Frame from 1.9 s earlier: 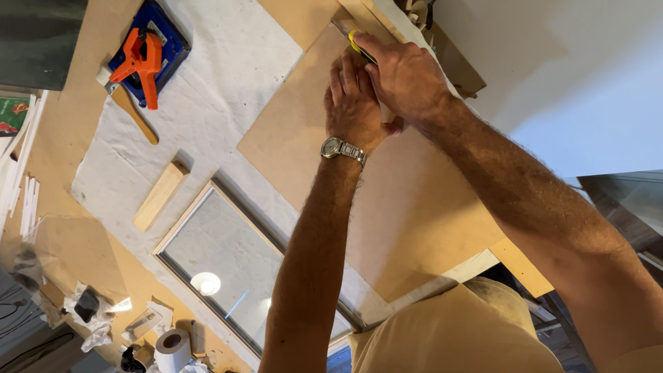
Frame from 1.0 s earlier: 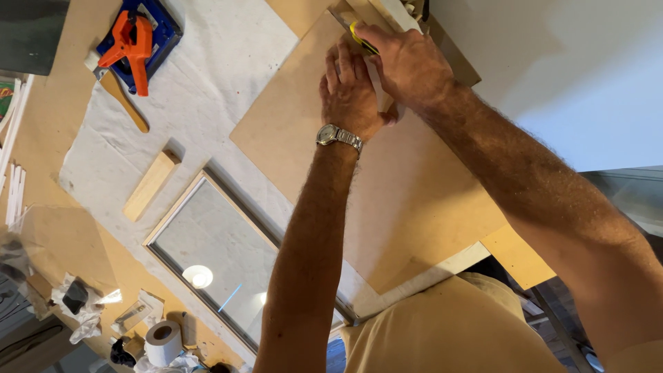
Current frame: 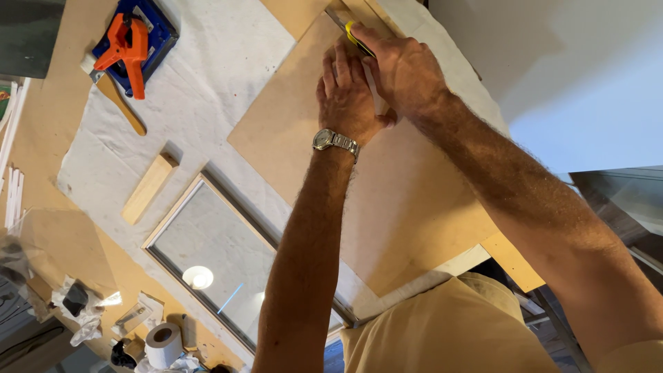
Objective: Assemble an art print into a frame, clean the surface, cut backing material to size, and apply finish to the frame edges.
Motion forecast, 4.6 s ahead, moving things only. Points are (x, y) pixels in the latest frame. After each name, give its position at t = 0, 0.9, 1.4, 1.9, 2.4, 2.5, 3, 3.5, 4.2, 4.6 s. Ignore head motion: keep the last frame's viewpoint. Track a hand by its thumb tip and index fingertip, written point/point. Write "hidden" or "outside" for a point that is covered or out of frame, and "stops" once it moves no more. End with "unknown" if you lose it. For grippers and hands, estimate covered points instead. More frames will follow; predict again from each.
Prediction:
yellow and black utility knife: (357, 38) (358, 43) (371, 30) (353, 36) (351, 34) (352, 36) (407, 49) (443, 83) (362, 55) (357, 51)
left hand: (394, 125)/(358, 59) (394, 125)/(356, 59) (393, 124)/(353, 58) (393, 125)/(360, 60) (392, 125)/(358, 60) (392, 125)/(358, 61) (379, 112)/(343, 56) (306, 63)/(290, 63) (367, 91)/(334, 49) (369, 92)/(335, 48)
right hand: (366, 63)/(352, 28) (377, 66)/(355, 36) (380, 53)/(364, 19) (365, 57)/(351, 29) (366, 59)/(352, 31) (367, 60)/(352, 32) (406, 73)/(411, 35) (441, 102)/(450, 73) (375, 74)/(362, 43) (369, 77)/(356, 43)

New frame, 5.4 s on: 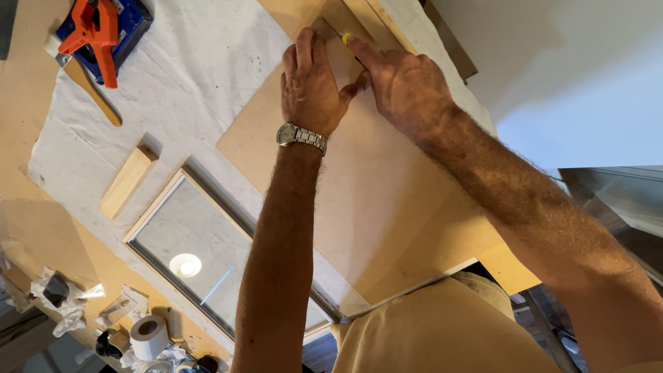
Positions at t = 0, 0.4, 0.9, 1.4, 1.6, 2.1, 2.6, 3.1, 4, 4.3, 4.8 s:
yellow and black utility knife: (352, 48) (356, 51) (361, 58) (371, 70) (376, 74) (391, 89) (407, 107) (403, 106) (418, 124) (433, 142) (462, 181)
left hand: (361, 86)/(322, 39) (357, 88)/(321, 42) (359, 87)/(321, 42) (359, 86)/(319, 38) (358, 85)/(318, 36) (357, 88)/(317, 37) (359, 87)/(319, 38) (426, 178)/(386, 121) stops
right hand: (377, 71)/(353, 41) (383, 74)/(356, 44) (386, 74)/(361, 51) (386, 87)/(367, 59) (393, 92)/(374, 63) (406, 108)/(389, 79) (425, 126)/(405, 96) (420, 127)/(404, 98) (434, 145)/(418, 115) (449, 161)/(433, 131) (478, 196)/(464, 164)

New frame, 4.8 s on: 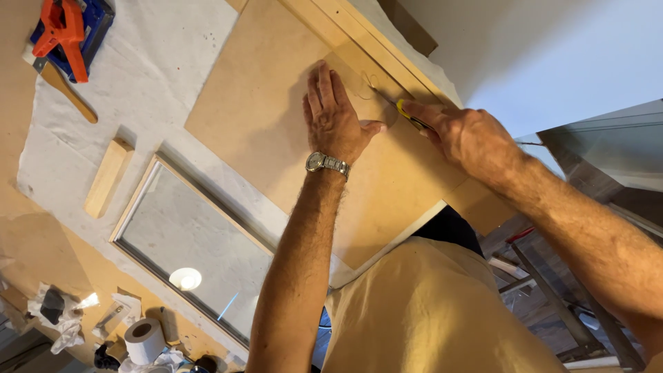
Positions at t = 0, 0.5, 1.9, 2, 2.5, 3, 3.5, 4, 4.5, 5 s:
yellow and black utility knife: (411, 116) (431, 133) (450, 154) (454, 157) (476, 179) (487, 190) (497, 199) (498, 201) (508, 209) (543, 279)
left hand: (384, 127)/(332, 72) (383, 130)/(336, 75) (436, 184)/(405, 135) (436, 183)/(405, 135) (436, 183)/(404, 133) (438, 183)/(401, 132) (435, 184)/(399, 133) (434, 183)/(400, 134) (438, 186)/(409, 134) (420, 255)/(431, 259)
right hand: (428, 129)/(410, 100) (451, 151)/(436, 122) (480, 176)/(454, 146) (482, 179)/(458, 151) (499, 199)/(485, 176) (515, 211)/(494, 184) (524, 224)/(505, 196) (549, 228)/(507, 197) (536, 242)/(520, 208) (540, 299)/(540, 268)

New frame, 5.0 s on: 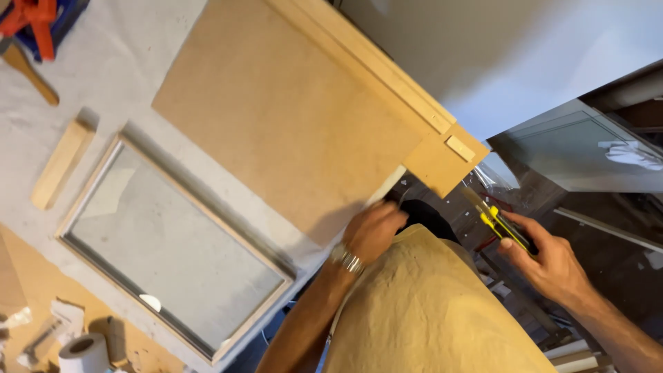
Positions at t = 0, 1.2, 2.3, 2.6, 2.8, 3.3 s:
yellow and black utility knife: (502, 226) outside (171, 370) stops
art print board with brown back: (290, 119) (290, 119) (290, 119) (277, 109) (279, 112) (226, 69)
left hand: (389, 223)/(400, 225) outside/(255, 371) (218, 65)/(197, 38) (201, 28)/(199, 30) (200, 20)/(198, 30) (9, 23)/(13, 2)
right hand: (502, 243)/(499, 218) (339, 362)/(328, 350) (383, 198)/(382, 208) (379, 194)/(378, 206) (376, 191)/(378, 204) (388, 183)/(389, 196)

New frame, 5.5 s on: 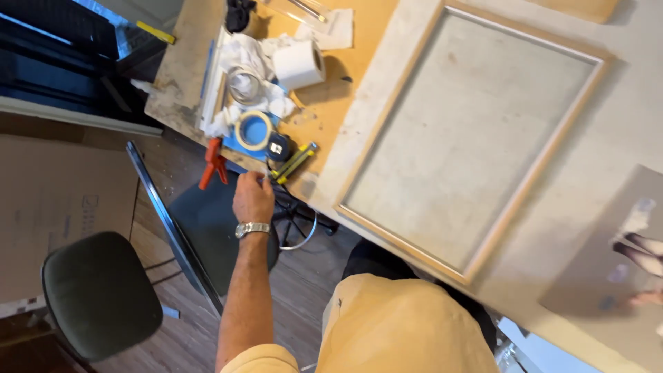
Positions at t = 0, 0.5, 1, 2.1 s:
left hand: (269, 180)/(264, 176) (210, 131)/(209, 128) (303, 157)/(310, 148) (365, 109)/(367, 92)
right hand: (610, 291)/(610, 287) (433, 322)/(439, 323) (427, 302)/(432, 296) outside

